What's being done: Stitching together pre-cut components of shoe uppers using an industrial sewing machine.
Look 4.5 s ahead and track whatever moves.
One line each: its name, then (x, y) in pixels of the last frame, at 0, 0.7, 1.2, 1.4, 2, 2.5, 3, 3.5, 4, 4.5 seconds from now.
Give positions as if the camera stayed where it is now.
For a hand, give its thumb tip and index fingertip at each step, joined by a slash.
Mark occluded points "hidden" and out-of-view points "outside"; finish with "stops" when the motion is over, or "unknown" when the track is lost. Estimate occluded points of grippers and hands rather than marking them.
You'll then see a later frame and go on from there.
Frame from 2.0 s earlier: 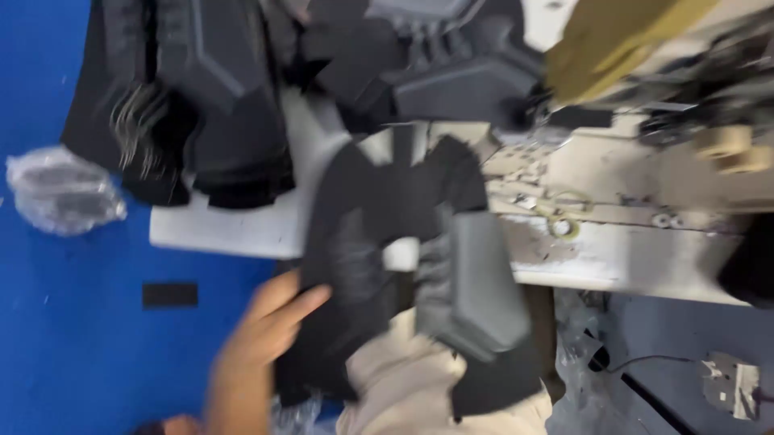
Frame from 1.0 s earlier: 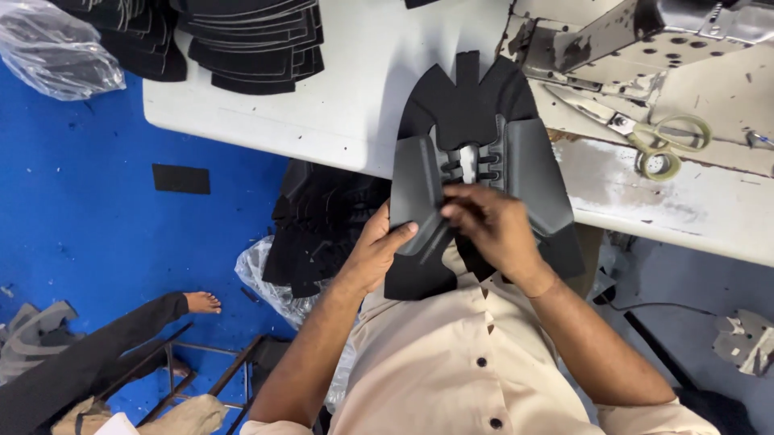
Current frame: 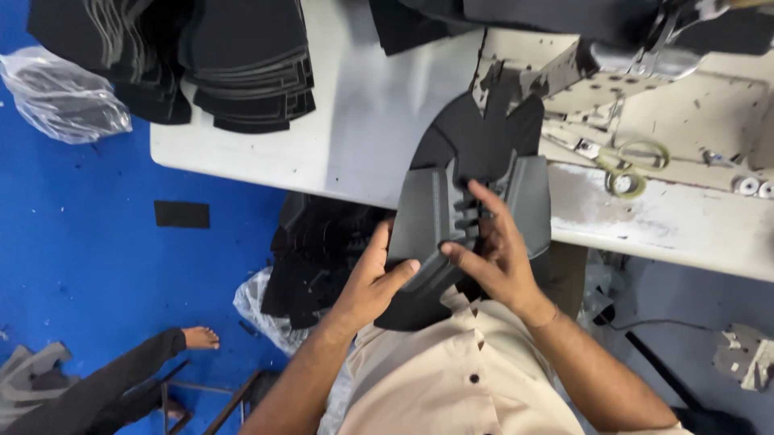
black shoe upper: (472, 205) (531, 197) (504, 148) (526, 146) (578, 141) (574, 124) (580, 76) (595, 58) (600, 56) (594, 20)
gray side panel: (420, 224) (517, 192) (506, 110) (532, 115) (573, 126) (577, 99) (591, 47) (599, 29) (604, 46) (597, 12)
left hand: (417, 261)/(411, 214) (536, 198)/(580, 154) (530, 120)/(598, 83) (559, 115)/(619, 63) (572, 140)/(597, 103) (565, 133)/(610, 68) (581, 82)/(621, 11) (601, 69)/outside (601, 94)/(653, 7) (608, 71)/outside
right hand: (449, 252)/(471, 185) (524, 237)/(567, 199) (513, 162)/(561, 133) (546, 162)/(605, 125) (602, 164)/(675, 96) (610, 141)/(684, 75) (621, 129)/(697, 70) (643, 126)/(690, 92) (612, 191)/(664, 144) (631, 161)/(663, 126)

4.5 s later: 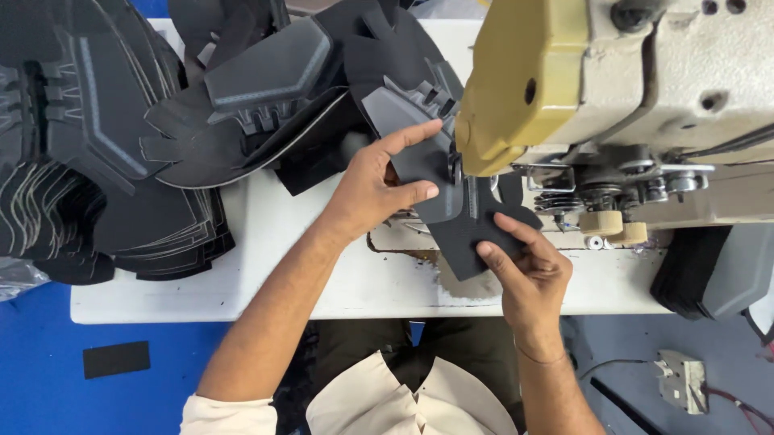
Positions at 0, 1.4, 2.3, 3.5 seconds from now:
black shoe upper: (429, 151) (376, 149) (383, 154) (383, 154)
gray side panel: (417, 157) (395, 185) (401, 168) (401, 168)
scissors with pale green handles: hidden (479, 249) (463, 303) (490, 267)
black shoe upper with gray panels: (258, 111) (258, 111) (258, 111) (236, 158)
left hand: (435, 196)/(440, 128) (426, 199)/(388, 164) (370, 203)/(337, 199) (368, 181)/(363, 171)
right hand: (482, 248)/(496, 219) (519, 166)/(527, 164) (482, 326)/(485, 305) (495, 299)/(499, 293)

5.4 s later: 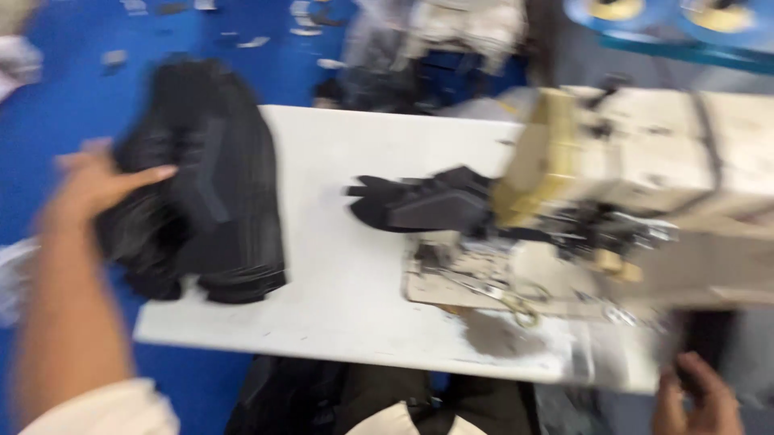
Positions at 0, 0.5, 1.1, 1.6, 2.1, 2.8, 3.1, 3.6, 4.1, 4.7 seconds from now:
black shoe upper: (193, 163) (212, 273) (400, 342) (398, 336) (400, 333) (400, 337) (400, 337) (428, 343) (438, 309) (424, 295)
gray side panel: hidden (724, 345) (547, 324) (355, 356) (356, 364) (357, 356) (355, 358) (392, 353) (426, 307) (414, 276)
left hand: (159, 179)/(95, 151) (206, 276)/(210, 247) (330, 363)/(347, 354) (334, 367)/(355, 354) (354, 391)/(355, 354) (356, 392)/(355, 354) (358, 397)/(354, 354) (396, 361)/(397, 327) (441, 307)/(466, 274) (431, 273)/(459, 244)
right hand: (662, 379)/(677, 372) (723, 358)/(755, 361) (552, 354)/(549, 349) (379, 369)/(378, 357) (376, 373)/(380, 360) (378, 378)/(385, 318) (379, 377)/(388, 324) (413, 393)/(424, 347) (435, 348)/(450, 325) (424, 303)/(445, 284)

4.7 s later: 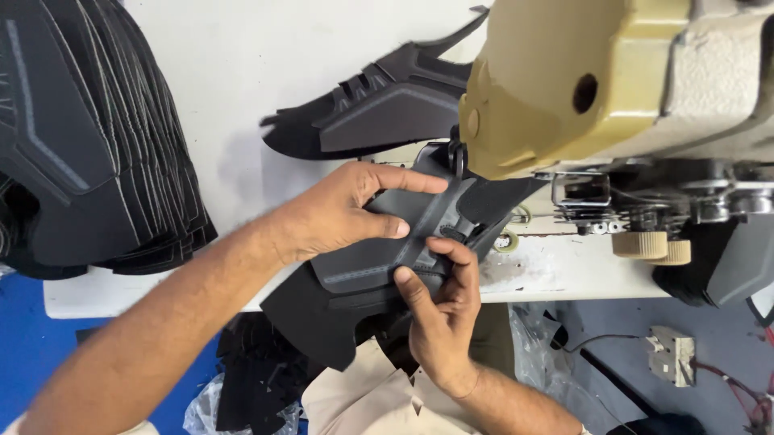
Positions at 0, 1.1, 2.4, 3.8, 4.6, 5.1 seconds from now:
black shoe upper: (373, 106) (373, 106) (373, 106) (373, 106) (373, 106) (360, 266)
scissors with pale green handles: (483, 227) (483, 227) (483, 227) (483, 227) (483, 227) (496, 285)
black shoe upper: (405, 254) (455, 225) (447, 164) (423, 139) (371, 167) (371, 167)
gray side panel: (387, 242) (438, 224) (435, 178) (418, 146) (396, 194) (396, 194)
left hand: (409, 239)/(449, 192) (434, 246)/(445, 188) (445, 200)/(417, 142) (449, 183)/(409, 105) (430, 311)/(378, 288) (342, 240)/(289, 202)
right hand: (403, 273)/(431, 246) (470, 247)/(499, 201) (500, 237)/(518, 219) (524, 205)/(547, 179) (538, 247)/(531, 221) (507, 321)/(512, 304)

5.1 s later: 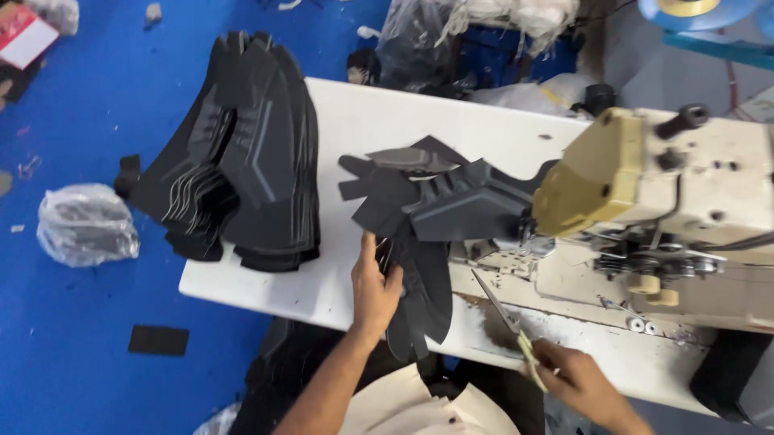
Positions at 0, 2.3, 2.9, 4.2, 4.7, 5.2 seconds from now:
black shoe upper: (417, 278) (402, 150) stops
scissors with pale green handles: (518, 335) (521, 273) stops
black shoe upper: (230, 139) (425, 306) (422, 303) (438, 310) (443, 314) (460, 345)
gray side panel: hidden (652, 347) (375, 321) (396, 321) (401, 328) (447, 345)
left hand: (397, 267)/(368, 227) (370, 315)/(378, 305) (369, 348)/(377, 322) (391, 354)/(392, 320) (400, 351)/(387, 298) (460, 344)/(470, 313)
right hand: (524, 370)/(530, 360) (648, 364)/(653, 357) (398, 333)/(399, 324) (420, 342)/(434, 287) (425, 353)/(443, 301) (462, 381)/(484, 339)

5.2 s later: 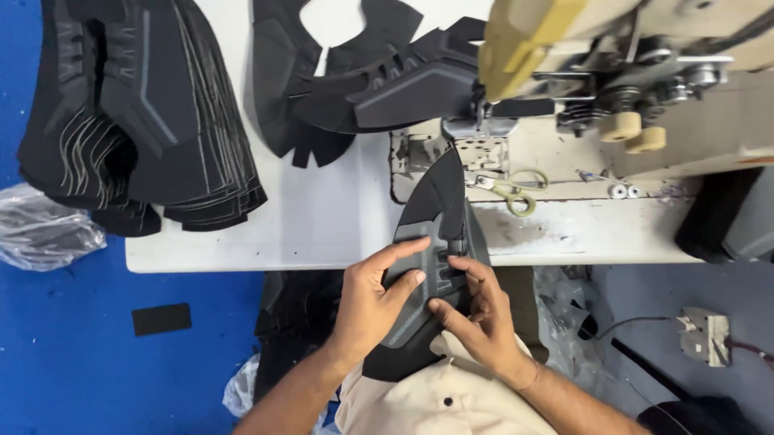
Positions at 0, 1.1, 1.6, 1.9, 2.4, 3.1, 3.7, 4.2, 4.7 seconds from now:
black shoe upper: (429, 272) (409, 193) (452, 194) (452, 182) (455, 178) (447, 139) (457, 106) (461, 108) (454, 109)
gray side panel: (411, 278) (398, 182) (436, 188) (438, 176) (445, 172) (441, 127) (443, 109) (448, 117) (443, 110)
left hand: (421, 275)/(427, 240) (424, 175)/(457, 140) (456, 171)/(462, 138) (450, 165)/(450, 144) (440, 203)/(452, 161) (438, 158)/(448, 116) (453, 140)/(442, 97) (460, 138)/(440, 100) (442, 156)/(460, 91)
right hand: (435, 309)/(452, 261) (417, 210)/(446, 179) (469, 210)/(492, 175) (472, 193)/(496, 152) (477, 198)/(501, 152) (478, 155)/(510, 120) (491, 170)/(495, 166) (503, 193)/(548, 140) (480, 224)/(499, 189)

